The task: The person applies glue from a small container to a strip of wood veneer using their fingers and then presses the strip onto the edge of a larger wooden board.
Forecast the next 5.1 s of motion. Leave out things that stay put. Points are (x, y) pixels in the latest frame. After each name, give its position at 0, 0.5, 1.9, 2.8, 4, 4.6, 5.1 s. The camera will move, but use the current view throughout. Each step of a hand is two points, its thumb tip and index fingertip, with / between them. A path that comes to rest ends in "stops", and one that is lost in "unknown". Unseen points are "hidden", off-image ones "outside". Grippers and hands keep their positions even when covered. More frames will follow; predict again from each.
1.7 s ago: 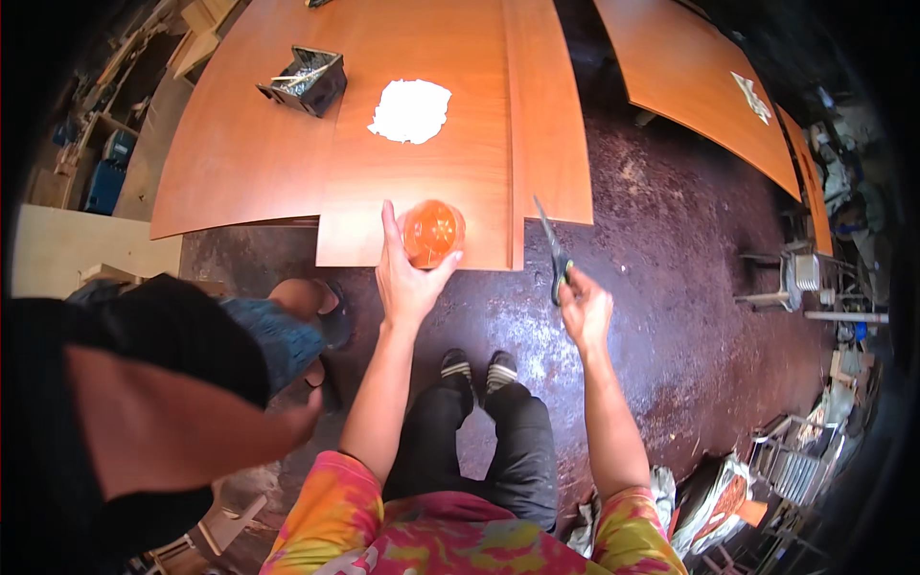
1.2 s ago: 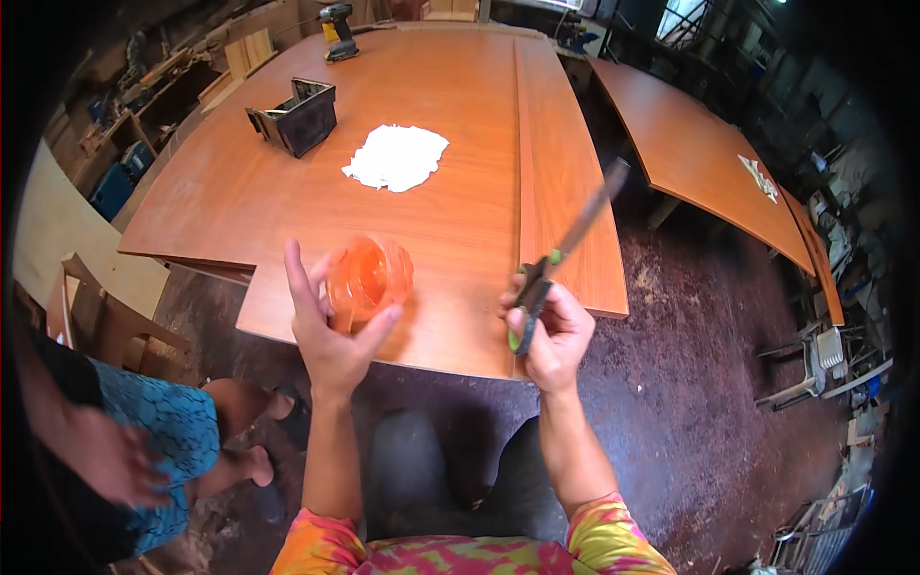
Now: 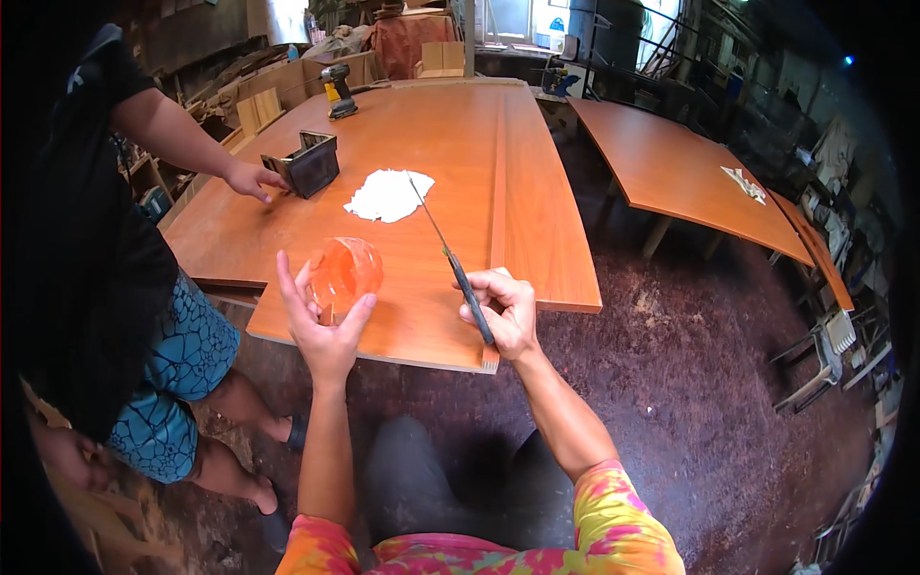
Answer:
orange translucent plastic glue cup: (346, 276) (349, 275) (389, 290) (389, 311) (397, 281) (414, 330) (409, 329)
scissors with black and green handles: (453, 263) (470, 275) (544, 243) stops
left hand: (366, 293)/(281, 251) (367, 293)/(285, 245) (377, 293)/(341, 221) (402, 330)/(365, 261) (416, 319)/(362, 247) (422, 367)/(390, 278) (409, 375)/(392, 282)
right hand: (457, 308)/(461, 281) (460, 330)/(469, 297) (436, 316)/(449, 213) (410, 344)/(363, 250) (475, 408)/(491, 402) (481, 408)/(492, 400) (474, 406)/(481, 399)

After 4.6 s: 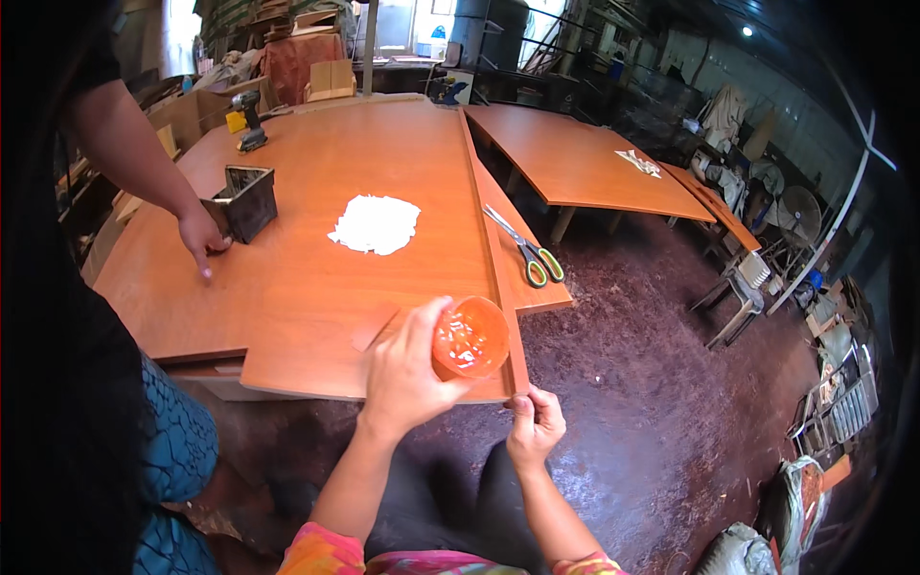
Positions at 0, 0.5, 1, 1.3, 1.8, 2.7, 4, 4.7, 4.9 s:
orange translucent plastic glue cup: (469, 338) (462, 339) (460, 338) (458, 335) (452, 330) (457, 365) (459, 371) (459, 368) (456, 364)
left hand: (482, 369)/(446, 295) (476, 378)/(442, 298) (476, 376)/(439, 298) (472, 373)/(436, 295) (463, 369)/(429, 291) (446, 372)/(444, 323) (447, 370)/(451, 330) (450, 375)/(447, 324) (447, 371)/(444, 321)
right hand: (517, 392)/(521, 383) (513, 392)/(515, 385) (514, 396)/(516, 390) (506, 398)/(505, 395) (427, 481)/(428, 472) (467, 430)/(475, 383) (459, 414)/(455, 382) (477, 419)/(475, 382) (492, 421)/(493, 383)

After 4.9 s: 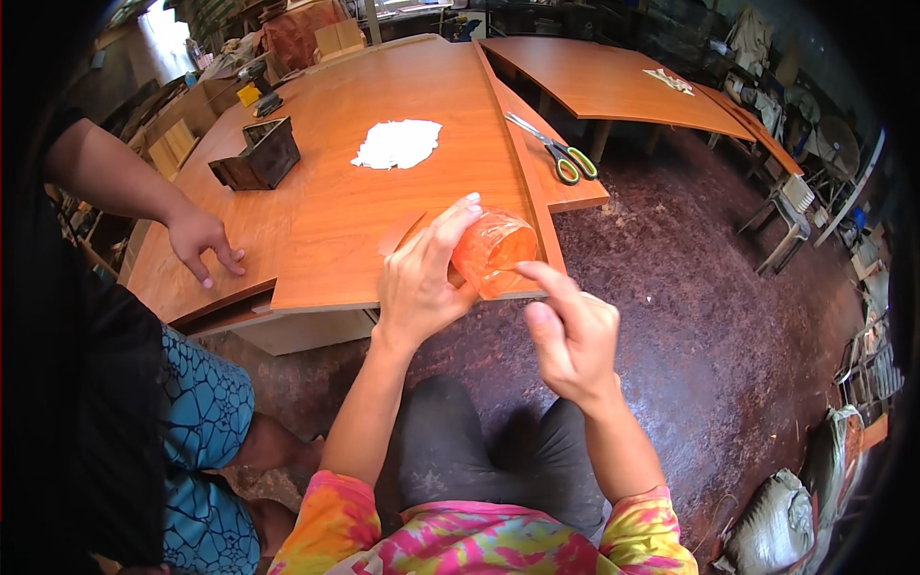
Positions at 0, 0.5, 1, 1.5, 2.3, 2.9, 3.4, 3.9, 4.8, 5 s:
orange translucent plastic glue cup: (494, 253) (480, 237) (481, 233) (479, 231) (470, 226) (458, 213) (454, 209) stops
left hand: (486, 264)/(473, 202) (493, 269)/(450, 189) (494, 269)/(447, 188) (492, 267)/(447, 186) (489, 259)/(445, 186) (477, 243)/(435, 178) (470, 241)/(428, 173) unknown
right hand: (534, 303)/(532, 261) (565, 327)/(577, 289) (571, 304)/(561, 279) (577, 310)/(556, 291) (563, 315)/(543, 293) (554, 285)/(534, 262) (561, 272)/(535, 249) (550, 273)/(524, 247) (546, 291)/(530, 265) (544, 275)/(527, 248)

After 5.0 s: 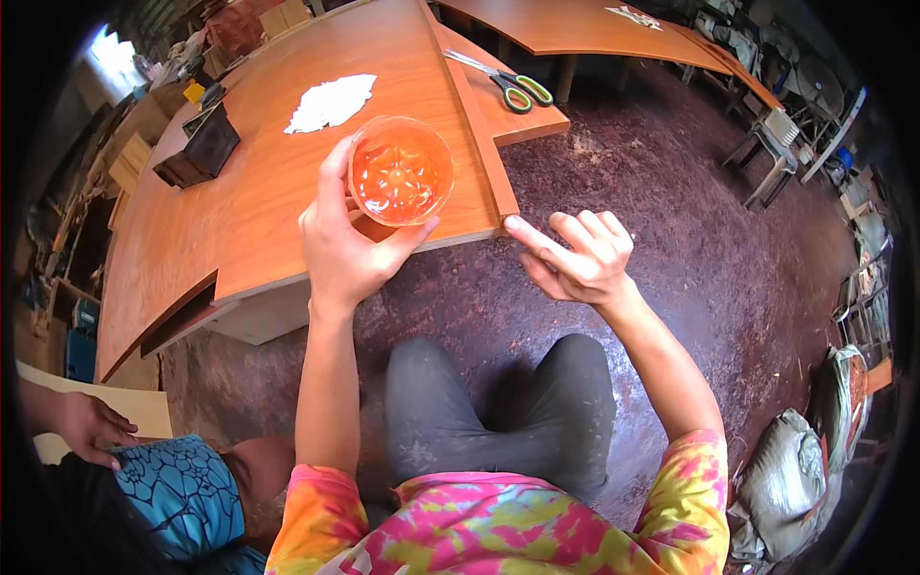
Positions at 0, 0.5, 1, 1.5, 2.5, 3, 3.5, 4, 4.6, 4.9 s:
orange translucent plastic glue cup: (400, 171) (401, 170) (404, 166) (402, 165) (385, 189) (554, 183) outside outside outside outside
left hand: (434, 207)/(364, 127) (437, 206)/(366, 124) (441, 202)/(371, 120) (439, 200)/(370, 119) (422, 222)/(352, 142) (635, 227)/(486, 138) outside outside outside outside
right hand: (530, 247)/(507, 217) (530, 249)/(512, 217) (533, 246)/(515, 209) (532, 270)/(511, 242) (541, 295)/(534, 271) (717, 488)/(715, 496) (800, 50)/(788, 42) unknown

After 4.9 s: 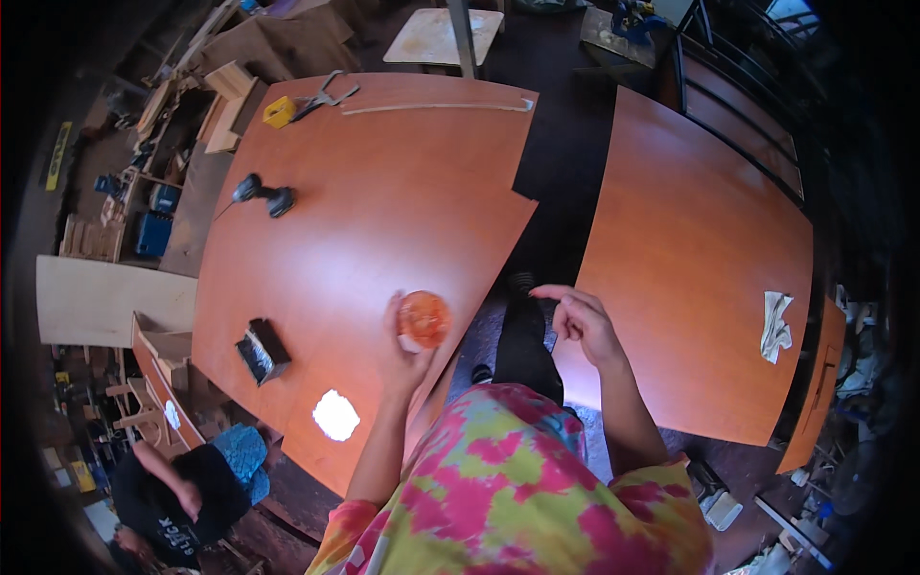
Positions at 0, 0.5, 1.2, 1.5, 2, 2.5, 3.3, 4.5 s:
orange translucent plastic glue cup: (423, 319) (438, 261) (442, 268) (444, 264) (452, 261) (455, 266) (510, 203) (515, 198)
left hand: (437, 330)/(398, 294) (461, 270)/(422, 250) (465, 276)/(425, 259) (466, 272)/(427, 257) (475, 269)/(437, 254) (477, 273)/(438, 258) (517, 214)/(493, 187) (515, 211)/(498, 178)
right hand: (566, 292)/(538, 289) (557, 208)/(550, 201) (549, 207)/(543, 202) (546, 205)/(540, 200) (546, 204)/(539, 198) (547, 205)/(539, 199) (556, 193)/(547, 186) (548, 202)/(538, 203)

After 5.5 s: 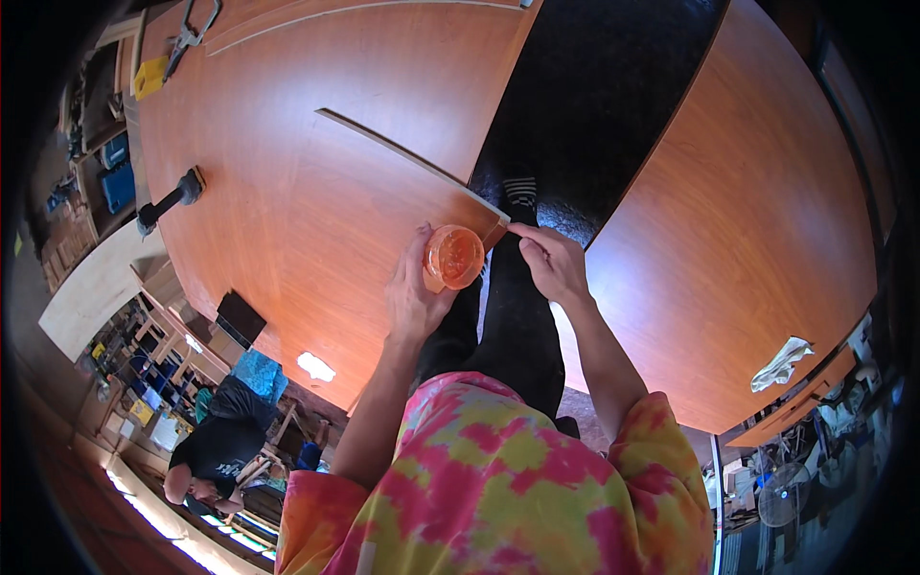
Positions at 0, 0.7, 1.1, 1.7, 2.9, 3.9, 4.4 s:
orange translucent plastic glue cup: (453, 257) (453, 258) (450, 258) (447, 257) (431, 279) (364, 430) (343, 450)
left hand: (463, 272)/(425, 224) (463, 272)/(425, 225) (459, 272)/(422, 225) (456, 271)/(421, 223) (440, 290)/(400, 247) (378, 429)/(350, 427) (352, 450)/(332, 449)
right hand: (525, 237)/(512, 220) (524, 228)/(513, 213) (526, 219)/(516, 209) (528, 215)/(518, 207) (545, 211)/(529, 202) (531, 273)/(524, 266) (327, 411)/(336, 409)

